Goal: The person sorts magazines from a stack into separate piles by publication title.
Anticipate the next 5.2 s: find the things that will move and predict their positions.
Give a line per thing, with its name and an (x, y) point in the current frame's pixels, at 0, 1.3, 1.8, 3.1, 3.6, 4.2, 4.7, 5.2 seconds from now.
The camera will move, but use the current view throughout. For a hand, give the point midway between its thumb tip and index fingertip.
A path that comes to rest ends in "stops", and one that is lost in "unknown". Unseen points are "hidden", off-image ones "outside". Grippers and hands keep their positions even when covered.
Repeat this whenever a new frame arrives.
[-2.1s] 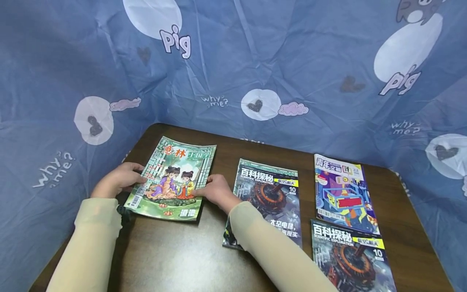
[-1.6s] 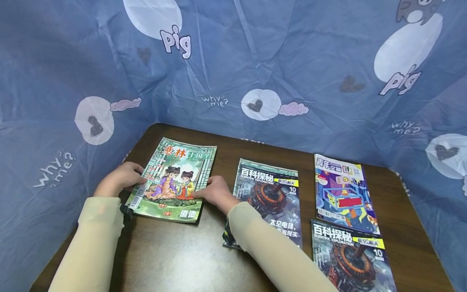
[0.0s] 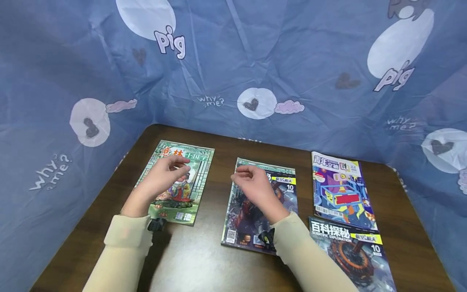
left hand: (190, 163) (225, 179) (226, 181) (234, 186) stops
right hand: (231, 171) (302, 181) (299, 186) (294, 196) (292, 200) (292, 200) (293, 197) (288, 201)

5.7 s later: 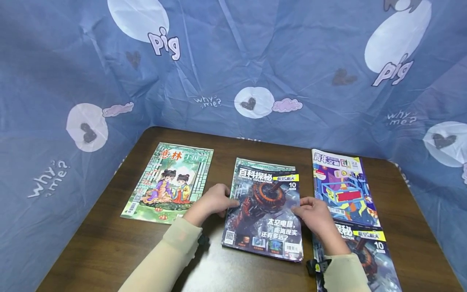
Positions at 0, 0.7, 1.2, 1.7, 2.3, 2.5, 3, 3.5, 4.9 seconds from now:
dark 百科探秘 science magazine: (265, 208) (261, 206) (262, 199) (279, 201) (305, 213) (315, 219) (335, 235) (348, 249) (365, 274)
left hand: (232, 198) (231, 196) (233, 189) (245, 190) (269, 201) (276, 205) (292, 218) (308, 234) (322, 260)
right hand: (289, 203) (285, 202) (286, 201) (302, 198) (329, 211) (337, 215) (356, 228) (370, 244) unknown

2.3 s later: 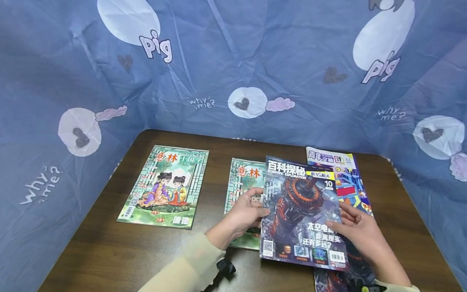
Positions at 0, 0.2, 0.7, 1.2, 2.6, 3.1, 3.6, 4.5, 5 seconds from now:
dark 百科探秘 science magazine: (301, 210) (310, 215) (331, 231) (344, 243) (361, 267) (360, 269) (355, 267) (353, 262) (353, 262)
left hand: (265, 199) (272, 203) (289, 215) (305, 230) (319, 255) (318, 260) (310, 245) (249, 188) (226, 182)
right hand: (325, 207) (332, 211) (352, 223) (365, 238) unknown

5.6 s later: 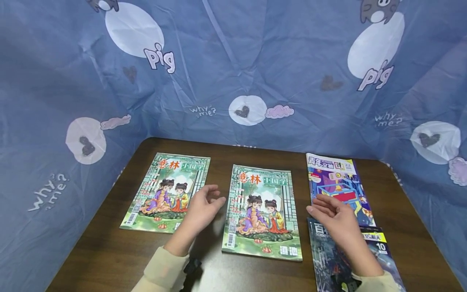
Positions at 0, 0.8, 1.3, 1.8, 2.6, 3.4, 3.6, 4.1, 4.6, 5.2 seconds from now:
green 意林 magazine with two girls: (262, 211) (262, 211) (262, 211) (262, 211) (261, 211) (263, 210) (263, 210) (263, 209) (263, 207) (263, 201)
left hand: (220, 190) (222, 191) (225, 189) (228, 193) (231, 196) (234, 199) (234, 200) (234, 202) (234, 198) (232, 193)
right hand: (305, 196) (297, 196) (292, 198) (290, 200) (288, 201) stops

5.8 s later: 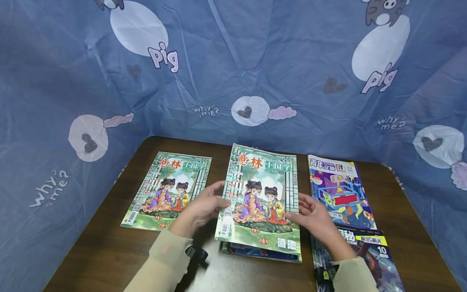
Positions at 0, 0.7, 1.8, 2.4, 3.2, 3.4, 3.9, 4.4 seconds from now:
green 意林 magazine with two girls: (260, 198) (253, 196) (234, 192) (216, 192) (193, 192) (189, 192) (183, 192) (181, 194)
left hand: (228, 190) (221, 188) (202, 185) (185, 186) (168, 187) (162, 187) (157, 188) (155, 188)
right hand: (287, 199) (281, 200) (261, 194) (243, 193) (221, 193) (215, 193) (208, 193) (206, 195)

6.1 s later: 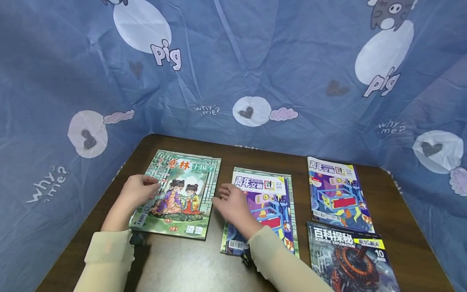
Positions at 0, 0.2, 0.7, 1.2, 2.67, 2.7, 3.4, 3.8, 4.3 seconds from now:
left hand: (161, 182) (173, 182) (194, 182) (210, 184) (229, 193) (230, 194) (232, 196) (231, 195) (237, 201)
right hand: (216, 189) (221, 186) (240, 184) (268, 187) (289, 196) (289, 196) (287, 200) stops

